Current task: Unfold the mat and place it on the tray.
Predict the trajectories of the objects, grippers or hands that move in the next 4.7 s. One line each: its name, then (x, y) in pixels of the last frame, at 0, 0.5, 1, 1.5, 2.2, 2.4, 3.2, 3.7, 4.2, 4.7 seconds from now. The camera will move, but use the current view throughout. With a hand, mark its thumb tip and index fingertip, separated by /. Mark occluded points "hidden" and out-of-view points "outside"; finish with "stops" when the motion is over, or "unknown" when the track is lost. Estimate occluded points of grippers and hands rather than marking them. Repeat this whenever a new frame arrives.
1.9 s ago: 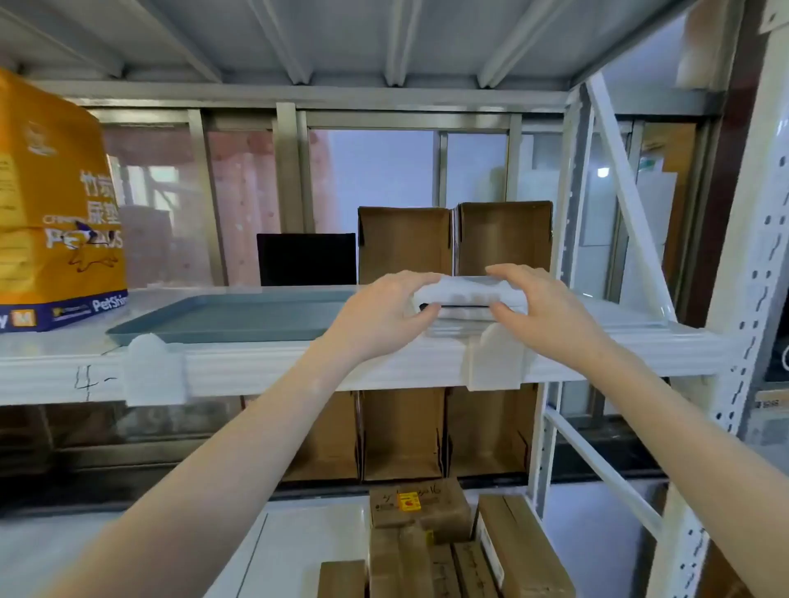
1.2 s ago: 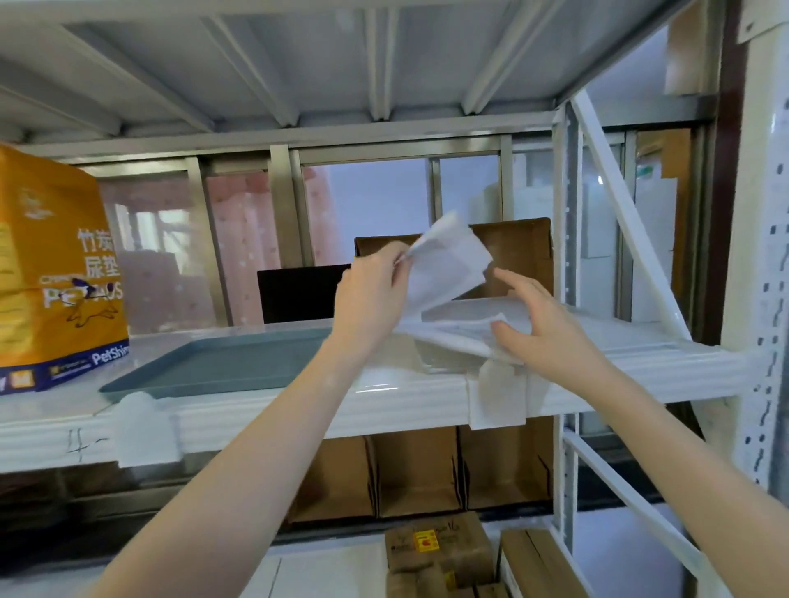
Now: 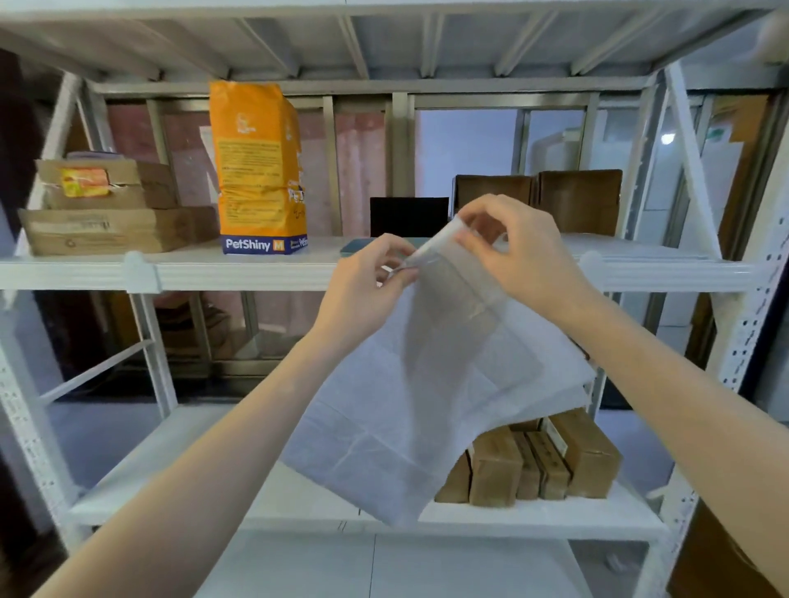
gray and white pet mat: (425, 376) (431, 403) (452, 478) (484, 470) (441, 457) (441, 466) (460, 356) (428, 391) (464, 352) (459, 355)
left hand: (415, 267)/(417, 257) (411, 286)/(421, 291) (488, 301)/(459, 256) (414, 332)/(418, 347) (452, 329)/(443, 299) (494, 371)/(487, 326) (457, 248)/(457, 249) (470, 306)/(451, 259) (457, 282)/(469, 314) (484, 401)/(488, 308)
right hand: (455, 230)/(456, 218) (458, 267)/(437, 222) (446, 295)/(441, 298) (456, 319)/(472, 319) (501, 366)/(509, 371) (475, 343)/(465, 350) (430, 431)/(441, 369) (431, 338)/(427, 326) (478, 317)/(470, 309) (452, 350)/(445, 304)

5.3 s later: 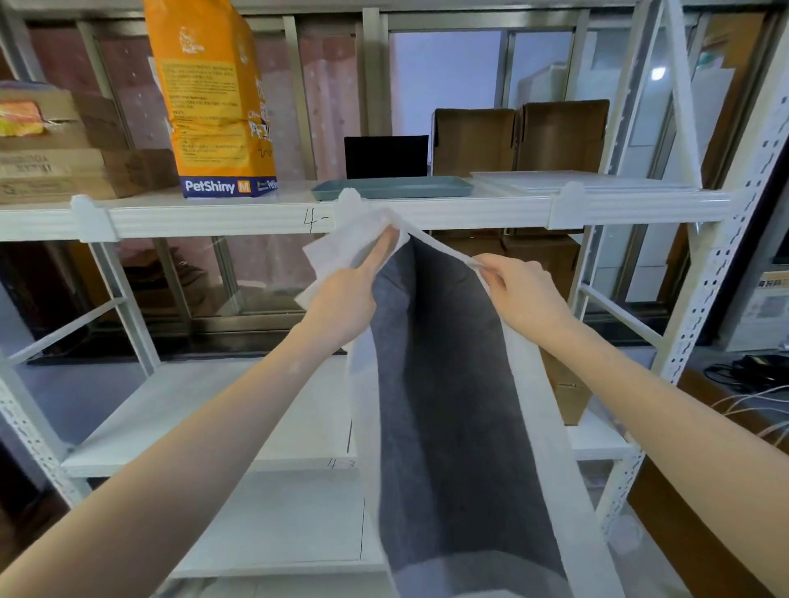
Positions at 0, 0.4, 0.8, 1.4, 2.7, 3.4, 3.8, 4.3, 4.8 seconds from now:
gray and white pet mat: (454, 419) (433, 458) (427, 467) (419, 438) (435, 393) (503, 411) (443, 411) (331, 395) (414, 401)
left hand: (366, 277)/(389, 219) (359, 319)/(338, 314) (330, 333)/(344, 335) (320, 333)/(323, 332) (318, 381)/(317, 372) (443, 389)/(441, 389) (393, 355)/(394, 359) (335, 319)/(361, 348) (354, 287)/(376, 313)
right hand: (476, 272)/(469, 252) (512, 305)/(516, 276) (512, 297)/(518, 300) (509, 322)/(503, 308) (512, 305)/(523, 306) (505, 289)/(515, 292) (532, 305)/(544, 310) (513, 294)/(517, 305) (416, 338)/(410, 322)

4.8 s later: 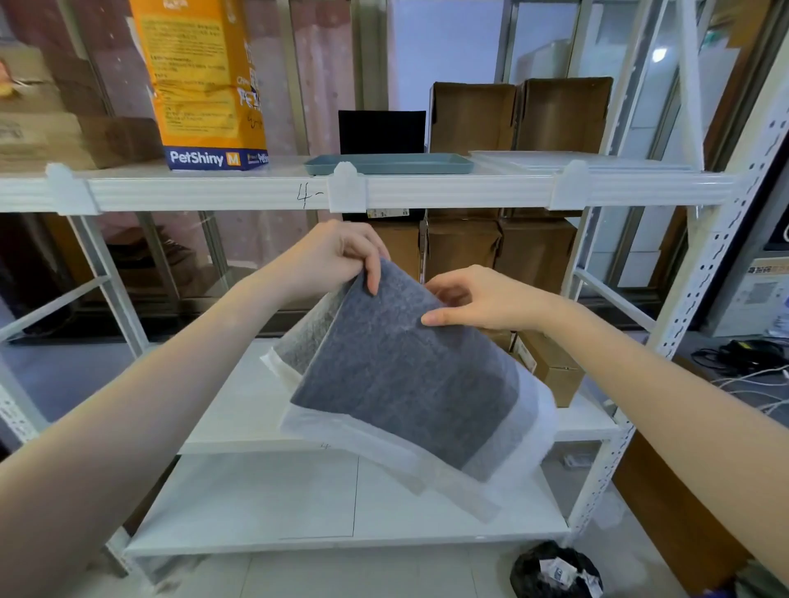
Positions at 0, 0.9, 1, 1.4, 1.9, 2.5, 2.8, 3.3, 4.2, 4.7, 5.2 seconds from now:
gray and white pet mat: (413, 382) (423, 324) (433, 310) (480, 329) (476, 297) (437, 131) (444, 73) (405, 57) (391, 124) (392, 135) (442, 151)
left hand: (351, 265)/(375, 292) (383, 224)/(396, 216) (400, 216)/(406, 219) (428, 258)/(436, 254) (466, 292)/(456, 227) (371, 88)/(400, 89) (362, 28)/(386, 27) (344, 35)/(362, 33) (374, 142)/(353, 171) (361, 163)/(367, 163) (384, 132)/(379, 112)
right hand: (416, 318)/(409, 302) (462, 302)/(470, 310) (473, 282)/(475, 292) (485, 261)/(462, 269) (457, 222)/(461, 233) (490, 117)/(490, 113) (489, 42)/(492, 49) (446, 32)/(434, 36) (424, 150)/(414, 166) (419, 162)/(411, 162) (430, 145)/(430, 120)

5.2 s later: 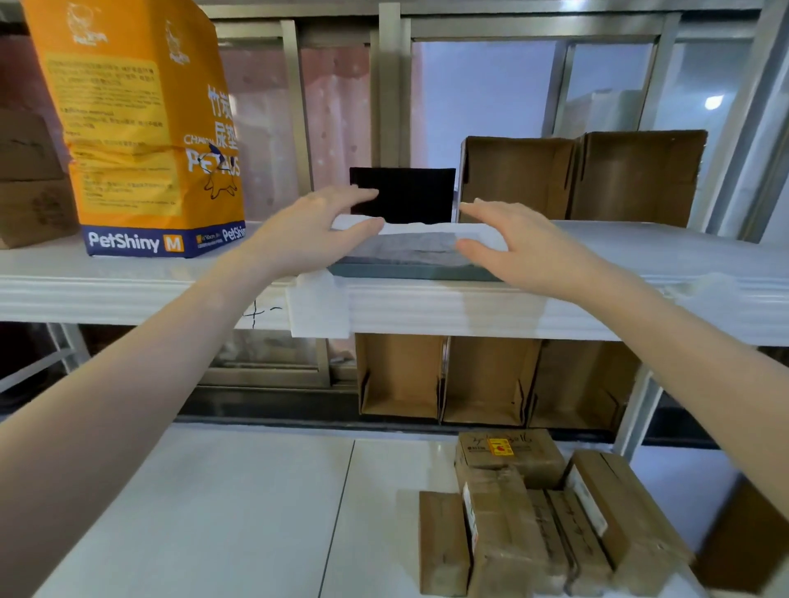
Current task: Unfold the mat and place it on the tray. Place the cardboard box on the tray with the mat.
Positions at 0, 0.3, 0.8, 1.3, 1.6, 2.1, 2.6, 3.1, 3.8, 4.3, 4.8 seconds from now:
small plain cardboard box: (444, 543) (444, 543) (444, 543) (444, 543) (444, 543) (439, 539) (434, 531) (427, 467) (485, 350) (431, 140) (406, 221)
left hand: (382, 218)/(379, 184) (459, 242)/(449, 168) (549, 400)/(542, 303) (449, 506)/(434, 435) (428, 541)/(411, 482) (433, 558)/(409, 519) (420, 582)/(408, 520) (404, 484)/(407, 433) (455, 398)/(456, 248) (392, 199)/(387, 62) (365, 210)/(384, 169)
right hand: (456, 240)/(456, 198) (497, 261)/(493, 204) (547, 386)/(532, 302) (498, 503)/(485, 435) (463, 531)/(468, 474) (424, 545)/(444, 502) (409, 538)/(439, 493) (433, 510)/(431, 424) (585, 400)/(562, 239) (495, 170)/(537, 36) (449, 220)/(451, 168)

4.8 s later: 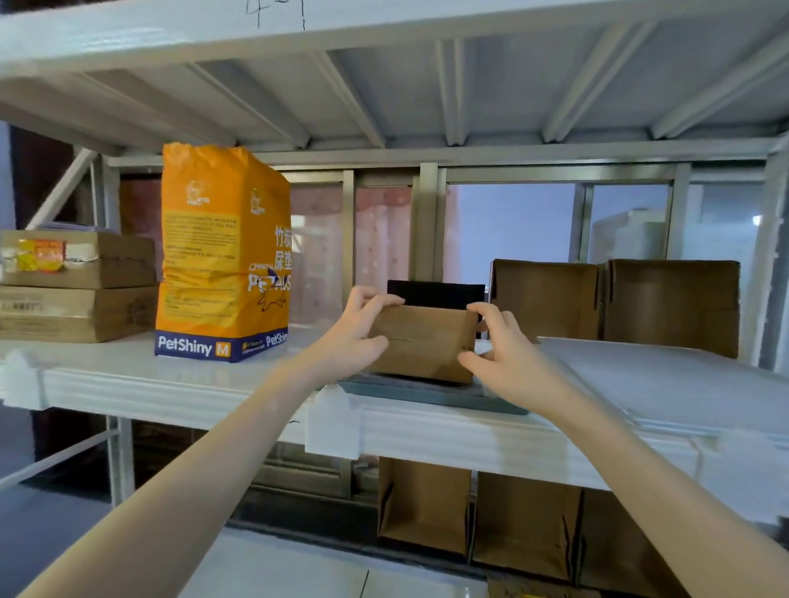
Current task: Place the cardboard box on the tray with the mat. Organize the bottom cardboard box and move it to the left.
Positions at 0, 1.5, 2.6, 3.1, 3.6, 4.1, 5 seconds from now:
taped cardboard box: outside outside outside outside outside outside (98, 587)
left hand: (385, 333)/(404, 299) (452, 433)/(448, 336) outside outside outside outside outside/(73, 567)
right hand: (459, 348)/(464, 301) (498, 426)/(516, 341) outside outside outside outside outside/(132, 566)

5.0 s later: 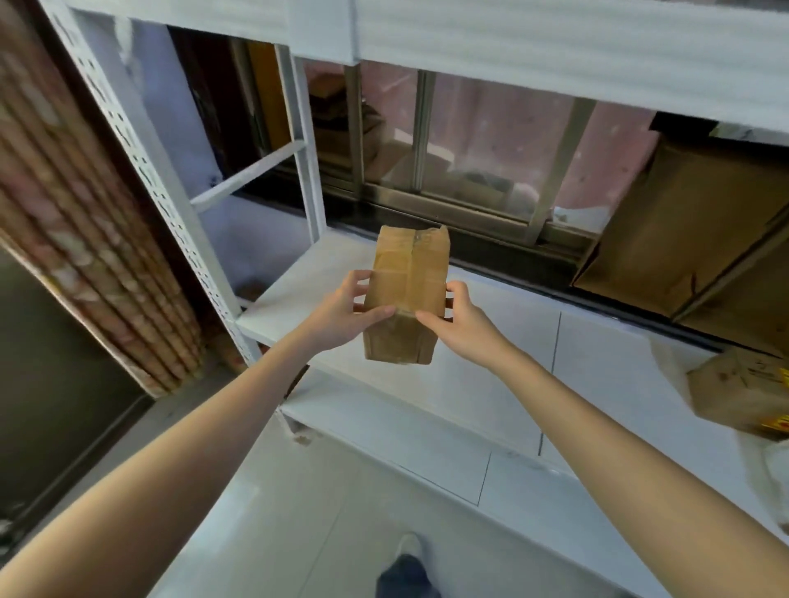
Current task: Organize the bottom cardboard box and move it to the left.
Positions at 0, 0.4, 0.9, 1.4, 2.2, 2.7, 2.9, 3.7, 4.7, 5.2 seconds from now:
taped cardboard box: (406, 295) (338, 259) (307, 267) (308, 260) (311, 268) (311, 268) (311, 268) hidden hidden hidden
left hand: (395, 305)/(376, 274) (322, 269)/(313, 245) (291, 267)/(289, 256) (288, 269)/(288, 251) (315, 237)/(323, 201) (512, 301)/(520, 236) (677, 378)/(678, 289) outside outside outside/(782, 452)
right hand: (414, 306)/(435, 283) (342, 265)/(358, 256) (307, 266)/(325, 244) (294, 269)/(311, 254) (330, 245)/(361, 215) (534, 320)/(594, 277) (715, 406)/outside outside outside outside

